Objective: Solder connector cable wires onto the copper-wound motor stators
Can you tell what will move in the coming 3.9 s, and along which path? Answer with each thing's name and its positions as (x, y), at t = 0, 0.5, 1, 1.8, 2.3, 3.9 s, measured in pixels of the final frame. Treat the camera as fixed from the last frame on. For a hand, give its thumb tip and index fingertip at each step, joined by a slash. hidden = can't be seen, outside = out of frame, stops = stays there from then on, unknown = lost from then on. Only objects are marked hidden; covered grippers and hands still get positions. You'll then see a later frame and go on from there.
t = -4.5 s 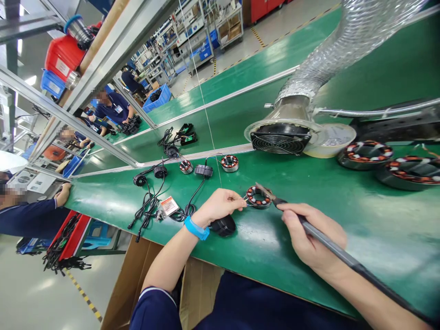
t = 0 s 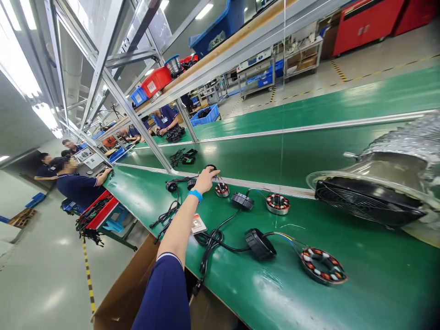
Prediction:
copper-wound motor stator: (222, 190) (222, 190) (241, 181) outside outside outside
black round housing with cable: (211, 171) (208, 175) (213, 181) (298, 319) (295, 311) (295, 311)
left hand: (209, 179)/(218, 173) (213, 173)/(212, 174) (234, 169)/(224, 171) outside outside outside

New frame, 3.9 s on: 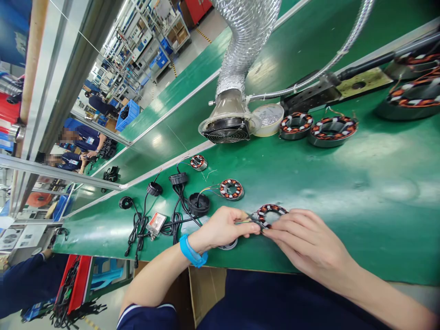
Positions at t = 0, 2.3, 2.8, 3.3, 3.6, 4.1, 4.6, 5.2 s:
red-handled pliers: hidden hidden hidden outside (200, 211) (231, 237) (236, 241) (243, 248)
left hand: (279, 230)/(255, 237) (14, 3)/(45, 23) unknown

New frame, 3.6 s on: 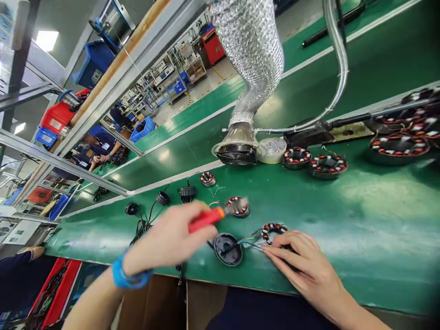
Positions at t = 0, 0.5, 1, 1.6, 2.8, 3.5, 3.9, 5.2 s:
red-handled pliers: (214, 215) (237, 250) (242, 255) (248, 263) (254, 271) (254, 272) (244, 252) hidden
copper-wound motor stator: (274, 234) (277, 235) (280, 237) (281, 240) (283, 242) (284, 243) (283, 243) hidden
left hand: (212, 220)/(204, 217) (234, 262)/(222, 246) (240, 274)/(229, 254) (247, 286)/(235, 251) (252, 297)/(241, 260) (247, 289)/(242, 260) (240, 268)/(236, 241) outside/(173, 9)
right hand: (271, 249)/(263, 249) (272, 251)/(264, 251) (276, 253)/(271, 252) (281, 258)/(270, 253) (285, 260)/(274, 255) (286, 259)/(281, 262) (282, 257)/(278, 258) unknown

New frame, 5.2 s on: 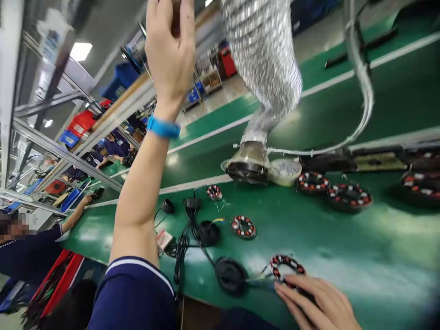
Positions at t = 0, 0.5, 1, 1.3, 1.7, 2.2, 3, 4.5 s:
left hand: (195, 16)/(196, 43) (273, 303)/(267, 294) (274, 286)/(273, 302) (289, 296)/(272, 298) (283, 290)/(271, 296) (288, 297)/(266, 294) (286, 300)/(265, 294) (286, 298)/(273, 294)

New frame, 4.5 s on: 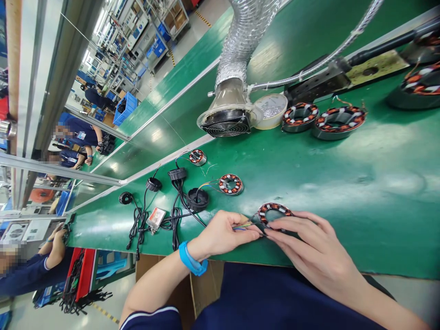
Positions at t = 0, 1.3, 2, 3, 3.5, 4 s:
copper-wound motor stator: (231, 184) (231, 184) (231, 177) (210, 167) hidden hidden
copper-wound motor stator: (276, 215) (263, 212) (249, 194) (226, 177) (219, 175) (211, 173)
black round housing with cable: (197, 199) (197, 199) (197, 199) (197, 199) (183, 186) hidden
black round housing with cable: hidden (219, 235) (216, 215) (216, 215) (197, 194) (151, 168)
black round housing with cable: (177, 174) (177, 174) (179, 174) (184, 176) (189, 178) hidden
left hand: (276, 241)/(263, 237) (225, 260)/(211, 216) (182, 180)/(175, 168) (202, 242)/(191, 206) (188, 208)/(178, 209) (141, 177)/(130, 181)
right hand: (278, 234)/(264, 234) (258, 218)/(245, 192) (239, 200)/(231, 180) (228, 182)/(213, 175) unknown

